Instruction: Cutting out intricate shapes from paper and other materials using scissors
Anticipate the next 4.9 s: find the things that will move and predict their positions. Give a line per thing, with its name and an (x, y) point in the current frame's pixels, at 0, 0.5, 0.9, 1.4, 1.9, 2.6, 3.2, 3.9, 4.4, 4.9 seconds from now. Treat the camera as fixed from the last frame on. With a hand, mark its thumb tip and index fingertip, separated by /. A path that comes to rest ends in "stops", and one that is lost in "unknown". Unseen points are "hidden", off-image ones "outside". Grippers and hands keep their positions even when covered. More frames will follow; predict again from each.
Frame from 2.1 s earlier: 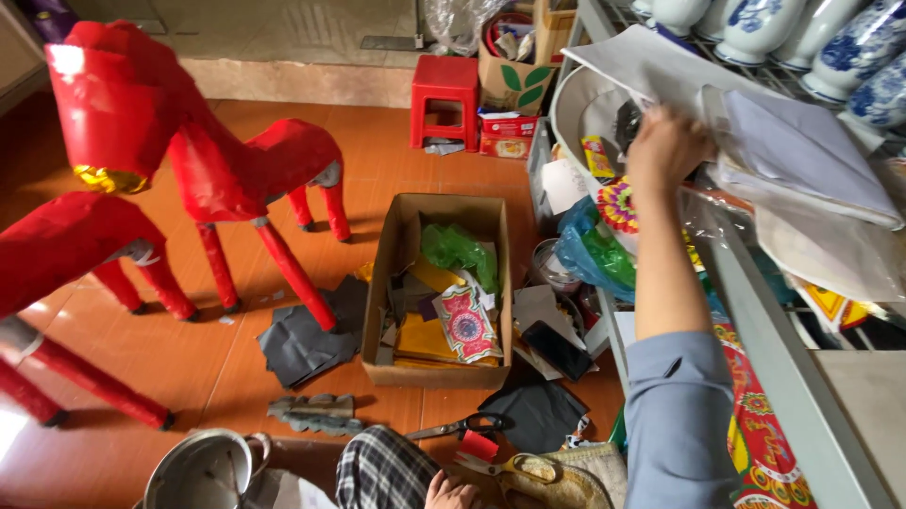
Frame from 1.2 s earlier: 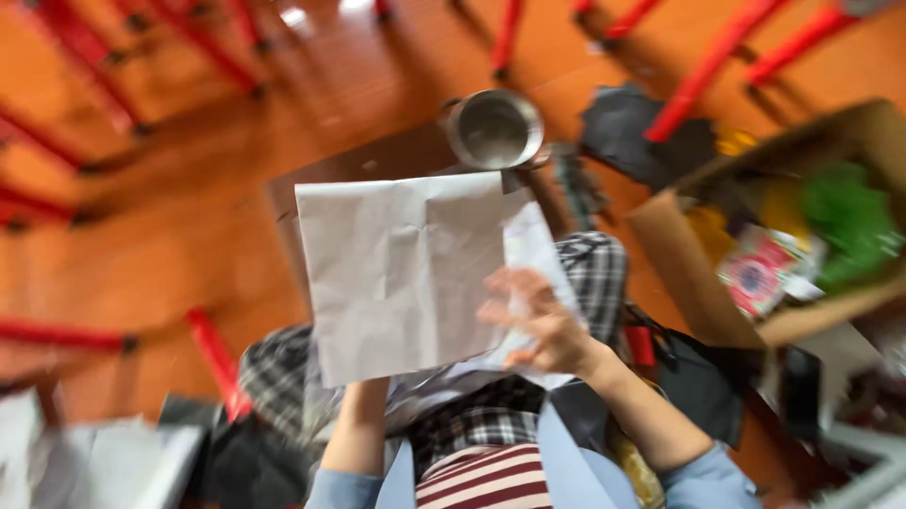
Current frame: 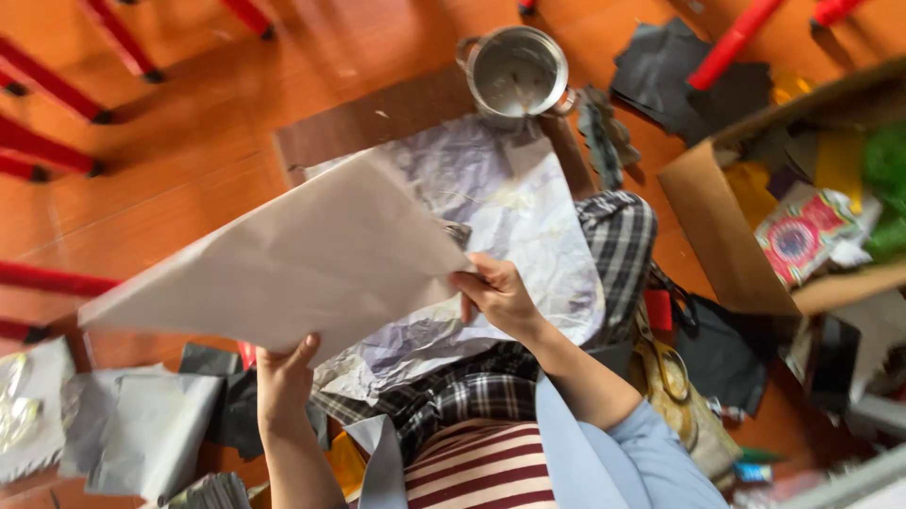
folded white paper sheet: (304, 264) (332, 289) (253, 180) (239, 196) (235, 228) (250, 229) (303, 238) (346, 244) (354, 250) (365, 266)
yellow-handled scissors: (660, 359) (660, 359) (644, 335) (614, 286) (420, 328) (429, 312) (424, 304) (446, 274) (446, 250) (444, 230)
left hand: (312, 334)/(292, 312) (296, 315)/(279, 292) (288, 285)/(283, 280) (263, 299)/(264, 300) (242, 330)/(245, 347) (256, 329)/(257, 333) (289, 326)/(287, 335) (322, 323)/(321, 333) (322, 323)/(320, 334) (327, 323)/(320, 343)
right hand: (453, 280)/(449, 281) (613, 268)/(604, 270) (654, 373)/(661, 341) (590, 316)/(586, 296) (433, 338)/(414, 299) (431, 320)/(426, 305) (423, 304)/(421, 311) (439, 267)/(441, 290) (437, 253)/(435, 262) (433, 227)/(433, 206)

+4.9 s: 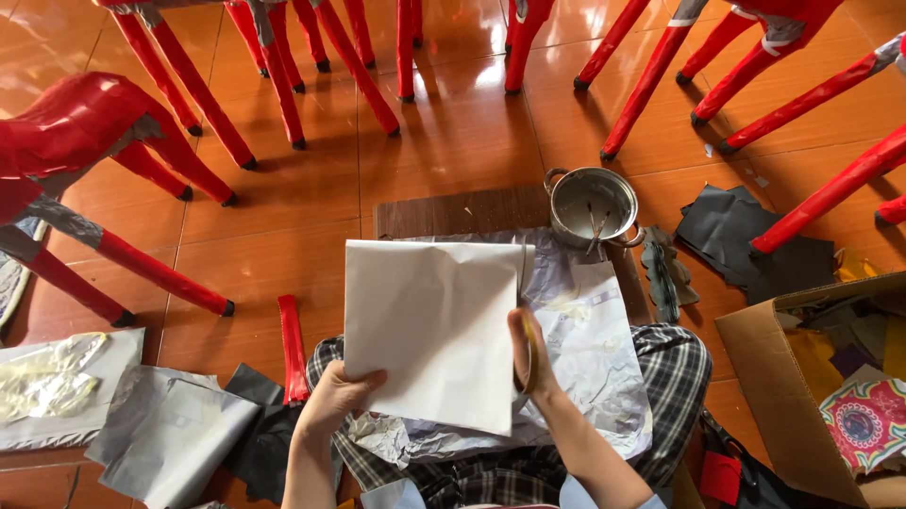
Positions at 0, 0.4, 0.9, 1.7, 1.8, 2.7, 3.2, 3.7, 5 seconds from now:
folded white paper sheet: (432, 334) (420, 319) (347, 264) (382, 282) (385, 283) (422, 313) (436, 333) (441, 337) (361, 272)
yellow-handled scissors: (524, 318) (515, 306) (487, 381) (492, 368) (493, 367) (508, 360) (519, 353) (523, 329) (480, 369)
left hand: (386, 376)/(374, 394) (380, 373)/(373, 388) (339, 344)/(335, 354) (361, 354)/(358, 365) (363, 355)/(359, 365) (389, 374)/(386, 383) (396, 388)/(393, 396) (399, 396)/(396, 403) (365, 345)/(360, 355)
right hand: (512, 313)/(507, 296) (499, 303)/(501, 310) (476, 400)/(466, 364) (478, 370)/(469, 374) (477, 371)/(472, 375) (500, 358)/(487, 368) (507, 338)/(495, 326) (512, 325)/(502, 331) (467, 378)/(463, 382)

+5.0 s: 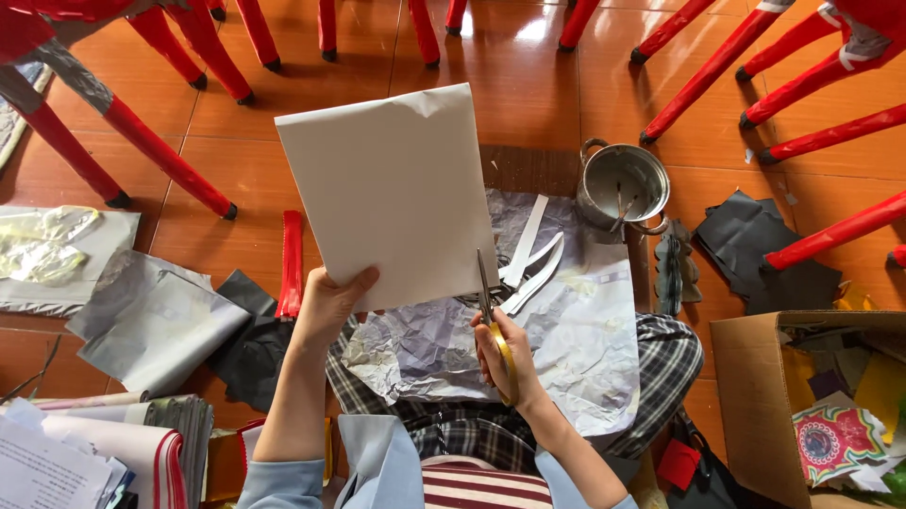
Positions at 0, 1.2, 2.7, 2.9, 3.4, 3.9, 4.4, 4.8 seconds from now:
folded white paper sheet: (392, 198) (442, 251) (419, 241) (413, 225) (681, 351) outside (692, 497) (692, 497)
yellow-handled scissors: (491, 320) (515, 314) (518, 265) (532, 290) (827, 476) outside (714, 401) (583, 276)
left hand: (382, 272)/(375, 282) (408, 310)/(405, 317) (410, 299)/(405, 303) (419, 297)/(416, 299) (484, 328)/(496, 319) (479, 308)/(488, 305) (487, 294)/(495, 293) (532, 268)/(533, 263)
right hand: (479, 325)/(471, 329) (502, 303)/(480, 348) (492, 266)/(499, 264) (495, 304)/(513, 283) (810, 479)/(843, 465) outside (707, 398)/(696, 383) (583, 270)/(567, 284)

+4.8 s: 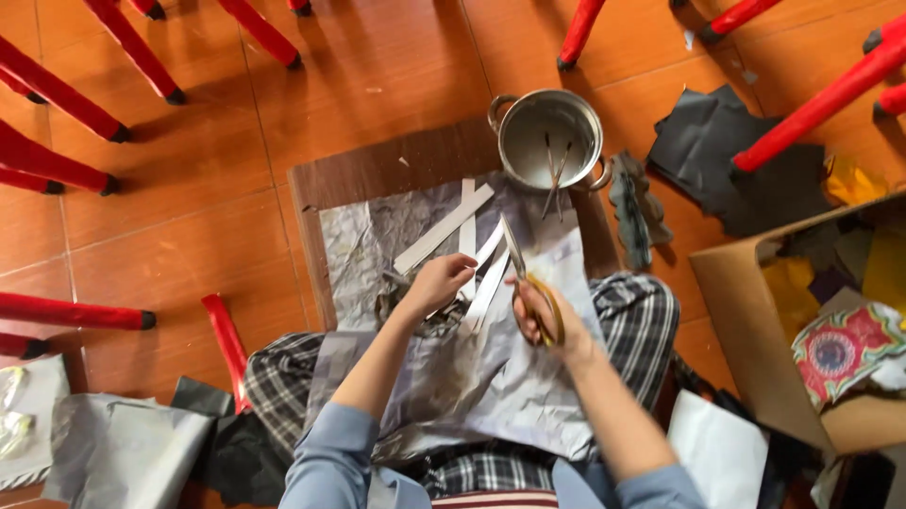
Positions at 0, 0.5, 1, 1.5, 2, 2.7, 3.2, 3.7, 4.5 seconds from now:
yellow-handled scissors: (524, 280) (525, 279) (484, 386) (448, 429) (420, 491) (444, 417) (463, 388) (460, 392) (414, 412)
curved white paper strip bundle: (488, 269) (489, 268) (436, 297) (388, 404) (355, 468) (389, 411) (406, 425) (311, 385) (305, 361)
left hand: (476, 272)/(477, 263) (486, 241)/(481, 238) (428, 296)/(426, 298) (412, 380)/(387, 340) (383, 429)/(392, 439) (402, 393)/(404, 411) (419, 402)/(426, 414) (339, 369)/(357, 368) (311, 331)/(337, 320)
right hand: (521, 275)/(510, 293) (516, 285)/(509, 288) (488, 405)/(456, 373) (460, 450)/(422, 414) outside/(392, 488) (471, 412)/(418, 421) (426, 413)/(441, 363) (432, 411)/(438, 368) (402, 433)/(406, 412)

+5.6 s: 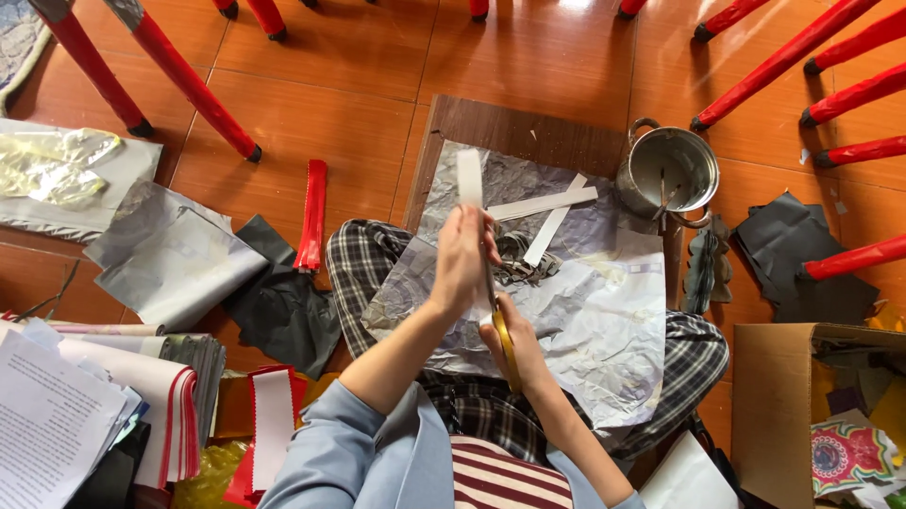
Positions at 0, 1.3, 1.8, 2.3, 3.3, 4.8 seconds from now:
yellow-handled scissors: (497, 311) (517, 312) (522, 309) (553, 291) (494, 311) (499, 312)
curved white paper strip bundle: (473, 212) (510, 296) (511, 307) (537, 259) (482, 197) (491, 215)
left hand: (468, 208)/(490, 224) (516, 238)/(509, 244) (528, 251)/(522, 257) (510, 288)/(504, 307) (475, 192)/(497, 211) (481, 203)/(498, 227)
right hand: (478, 324)/(484, 302) (498, 311)/(503, 313) (502, 310)/(511, 317) (542, 293)/(530, 287) (475, 330)/(480, 304) (481, 316)/(491, 312)

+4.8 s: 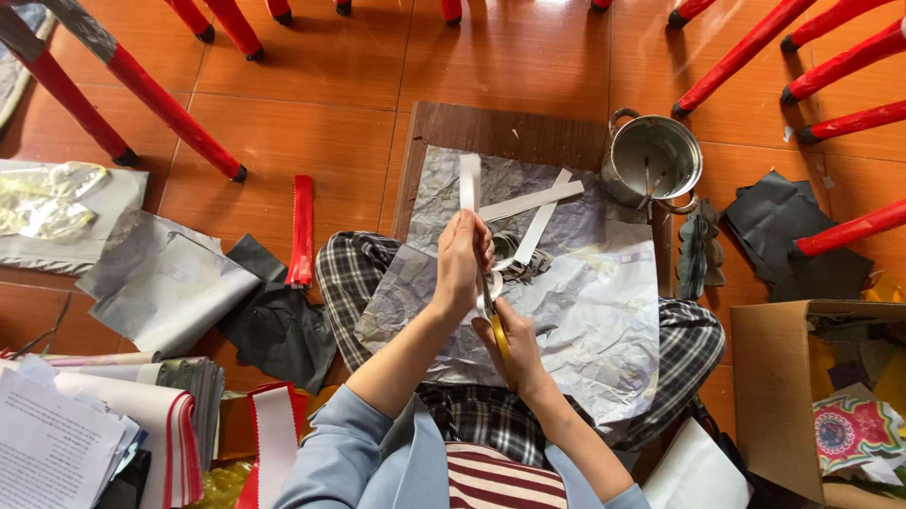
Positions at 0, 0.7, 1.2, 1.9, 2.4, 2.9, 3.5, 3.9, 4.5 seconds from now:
yellow-handled scissors: (491, 314) (506, 305) (517, 304) (514, 308) (604, 282) (631, 257) (646, 286) (643, 285) (636, 287)
curved white paper strip bundle: (473, 219) (495, 258) (518, 282) (504, 283) (413, 245) (360, 211) (330, 192) (321, 224) (321, 224)
left hand: (463, 208)/(481, 230) (488, 211)/(487, 213) (508, 234)/(502, 235) (504, 252)/(500, 249) (504, 251)/(491, 259) (442, 225)/(456, 215) (345, 202)/(330, 199) (381, 168)/(377, 169) (425, 144)/(418, 142)
right hand: (473, 320)/(484, 315) (484, 317)/(494, 317) (497, 310)/(501, 311) (499, 314)/(504, 300) (567, 301)/(574, 279) (608, 269)/(614, 253) (639, 293)/(636, 281) (634, 294)/(631, 279) (626, 296)/(622, 281)

